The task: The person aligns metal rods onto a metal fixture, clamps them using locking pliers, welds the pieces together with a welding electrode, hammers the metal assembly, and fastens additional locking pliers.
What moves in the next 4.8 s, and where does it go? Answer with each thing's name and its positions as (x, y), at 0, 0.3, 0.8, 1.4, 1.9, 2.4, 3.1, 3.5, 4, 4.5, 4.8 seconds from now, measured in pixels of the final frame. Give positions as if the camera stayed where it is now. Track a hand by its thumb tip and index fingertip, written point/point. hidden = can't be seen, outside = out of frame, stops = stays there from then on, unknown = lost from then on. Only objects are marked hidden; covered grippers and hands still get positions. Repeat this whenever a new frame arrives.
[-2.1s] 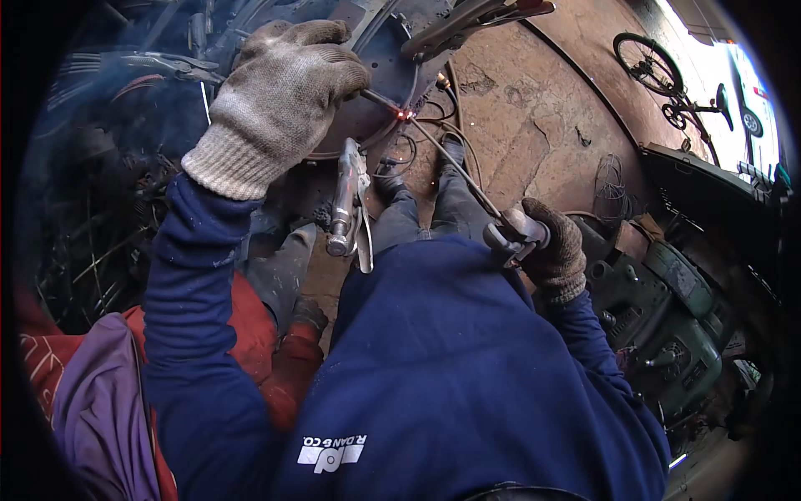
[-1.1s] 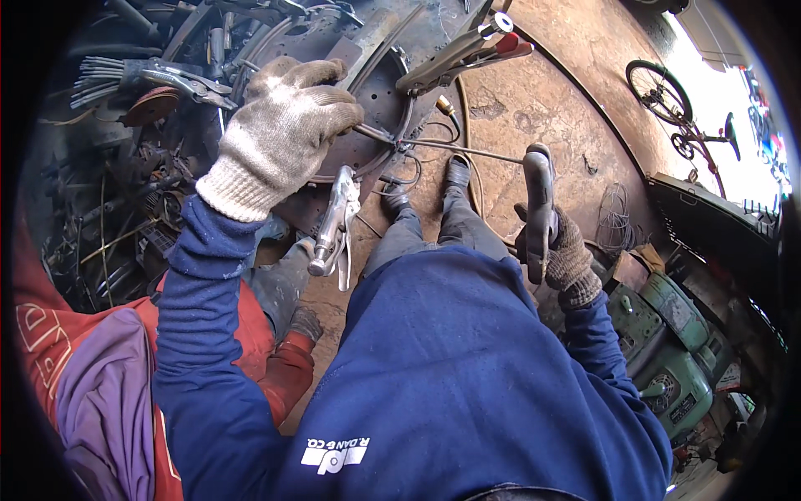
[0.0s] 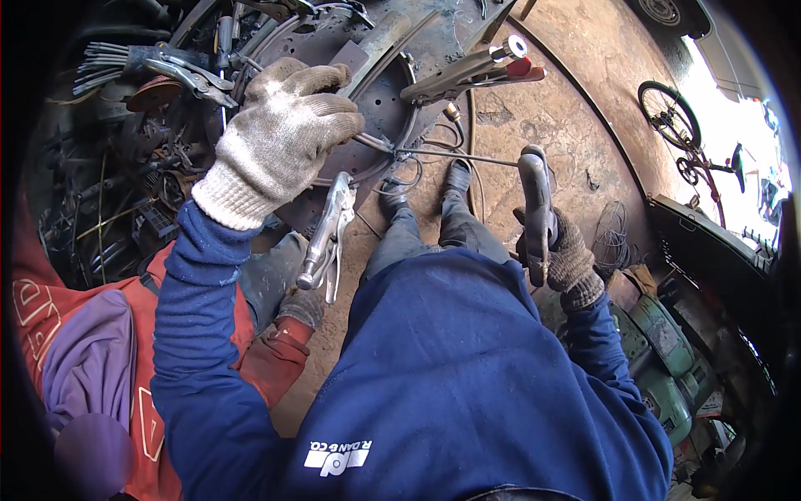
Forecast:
welding electrode holder with electrode: (536, 210) (536, 211) (536, 212) (554, 209) (545, 213) (544, 211) (541, 212) (575, 230) (573, 232) (567, 233) (566, 232)
left hand: (320, 139)/(355, 120) (321, 137)/(356, 120) (321, 136)/(357, 119) (328, 130)/(359, 108) (323, 130)/(363, 112) (327, 130)/(363, 114) (327, 131)/(357, 113) (331, 125)/(360, 109) (323, 121)/(353, 108) (328, 117)/(351, 104) (334, 119)/(355, 105)
right hand: (517, 249)/(525, 212) (518, 248)/(523, 212) (518, 249)/(528, 212) (528, 239)/(526, 214) (520, 250)/(530, 218) (521, 249)/(530, 210) (521, 245)/(530, 213) (536, 248)/(539, 225) (539, 246)/(544, 225) (532, 250)/(541, 241) (532, 250)/(539, 237)

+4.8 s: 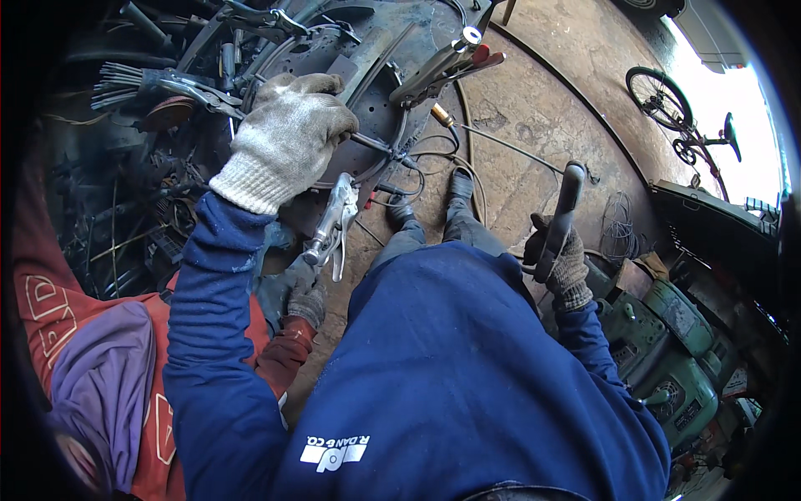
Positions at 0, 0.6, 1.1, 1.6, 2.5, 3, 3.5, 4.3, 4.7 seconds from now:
welding electrode holder with electrode: (561, 220) (560, 224) (532, 209) (525, 203) (522, 202) (522, 200) (541, 198) (521, 204) (552, 192)
right hand: (530, 241)/(535, 229) (531, 246)/(537, 222) (514, 240)/(520, 213) (515, 236)/(521, 202) (513, 233)/(517, 201) (513, 232)/(518, 201) (521, 226)/(524, 196) (513, 236)/(520, 202) (514, 245)/(520, 205)

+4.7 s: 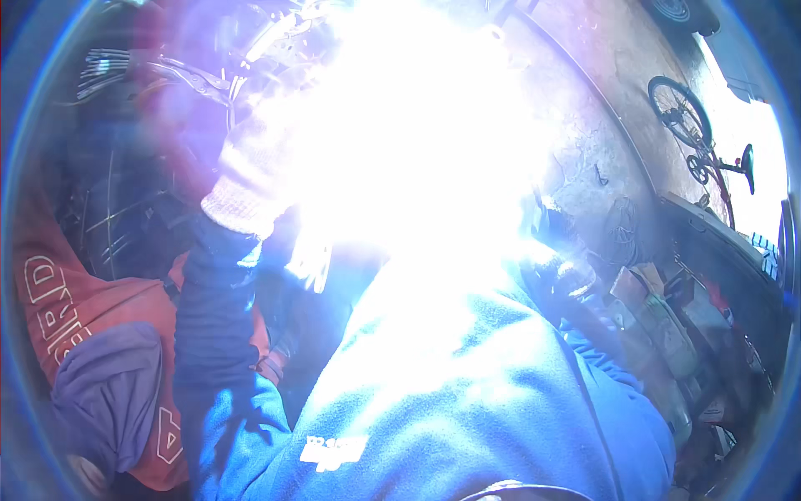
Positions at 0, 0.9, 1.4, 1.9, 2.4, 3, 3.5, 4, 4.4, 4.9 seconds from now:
welding electrode holder with electrode: (558, 200) (627, 187) hidden hidden hidden hidden hidden hidden hidden hidden
left hand: (313, 133)/(340, 110) (328, 118)/(321, 69) (313, 101)/(272, 80) (325, 106)/(284, 83) (325, 100)/(281, 74) (283, 73)/(267, 98) (261, 79)/(249, 78) (302, 104)/(316, 88) (308, 113)/(322, 96) (399, 119)/(414, 46)
right hand: (511, 249)/(523, 207) (592, 187)/(598, 166) unknown

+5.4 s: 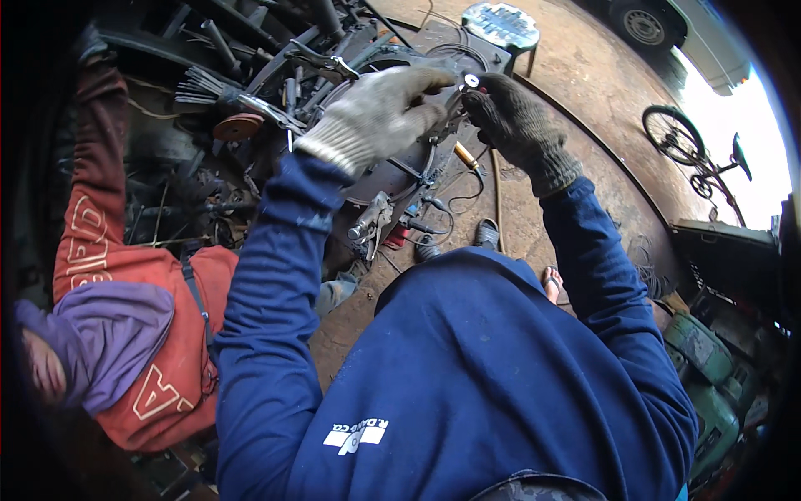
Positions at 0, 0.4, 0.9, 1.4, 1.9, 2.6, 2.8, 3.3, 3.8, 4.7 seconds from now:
silver locking pliers: (372, 224) (369, 225) (374, 227) (371, 234) (403, 235) (415, 252) (419, 265) (382, 244) (368, 223) (357, 217)
left hand: (437, 111)/(445, 82) (360, 228)/(353, 194) (369, 237)/(366, 203) (335, 216)/(334, 192) (411, 247)/(394, 214) (414, 226)/(410, 202) (377, 185)/(390, 165) (362, 164)/(386, 151) stops
right hand: (464, 103)/(467, 93) (386, 218)/(395, 252) (354, 254)/(354, 275) (375, 297)/(373, 303) (414, 304)/(413, 279) (396, 268)/(390, 246) (405, 278)/(392, 261) (369, 241)/(359, 241) (341, 223)/(344, 223) (324, 214)/(327, 209)

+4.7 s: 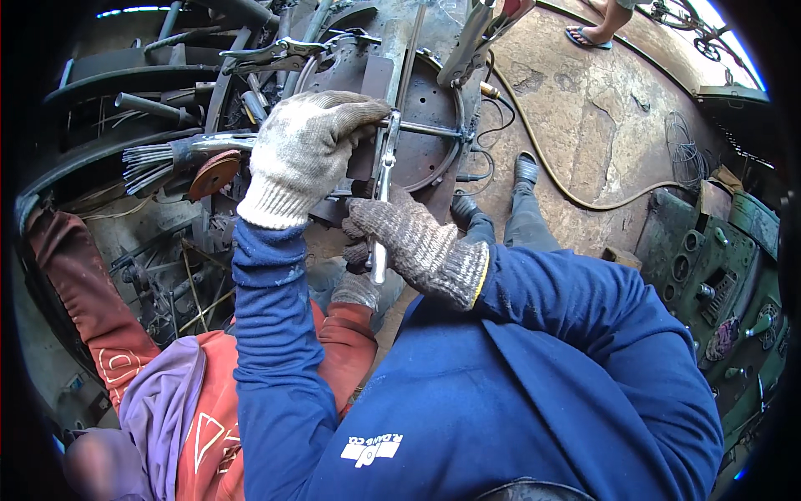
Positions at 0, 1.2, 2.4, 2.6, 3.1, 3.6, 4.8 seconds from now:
left hand: (359, 129)/(379, 107) (360, 128)/(366, 103) (378, 232)/(354, 204) (406, 258)/(374, 202) (398, 249)/(378, 209) (383, 258)/(378, 252) (374, 250)/(391, 258)
right hand: (343, 211)/(345, 200) (347, 205)/(346, 213) (357, 244)/(347, 224) (367, 272)/(348, 217) (352, 222)/(347, 221) (357, 195)/(348, 205) (362, 186)/(355, 205)

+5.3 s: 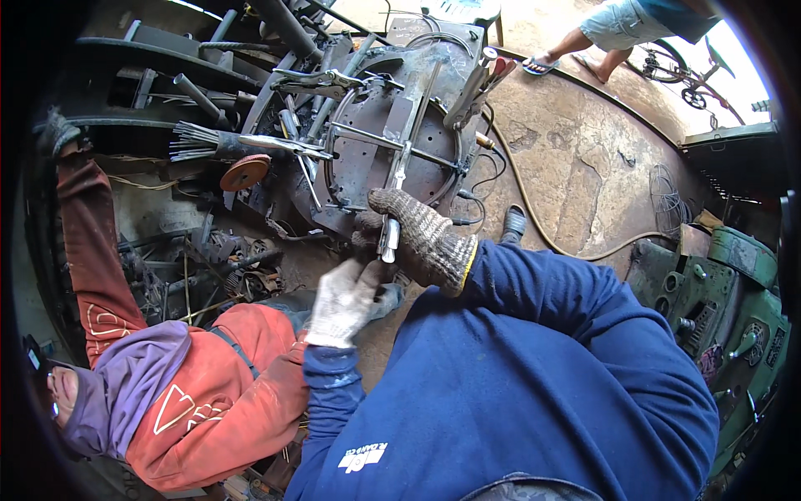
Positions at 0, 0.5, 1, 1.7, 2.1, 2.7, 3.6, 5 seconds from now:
silver locking pliers: (394, 200) (390, 201) (392, 202) (391, 193) (392, 189) (394, 192) (396, 203) (400, 221)
left hand: (376, 269)/(372, 275) (372, 151)/(387, 130) (372, 150)/(386, 130) (387, 248)/(362, 221) (383, 230)/(376, 219) (395, 244)/(359, 202) (378, 247)/(352, 221) (409, 218)/(413, 212)
right hand: (370, 191)/(366, 208) (368, 183)/(357, 202) (367, 200)/(362, 208) (361, 219)/(358, 214) (362, 206)/(358, 219) (367, 233)/(359, 220) (364, 218)/(358, 230) (410, 292)/(414, 226)

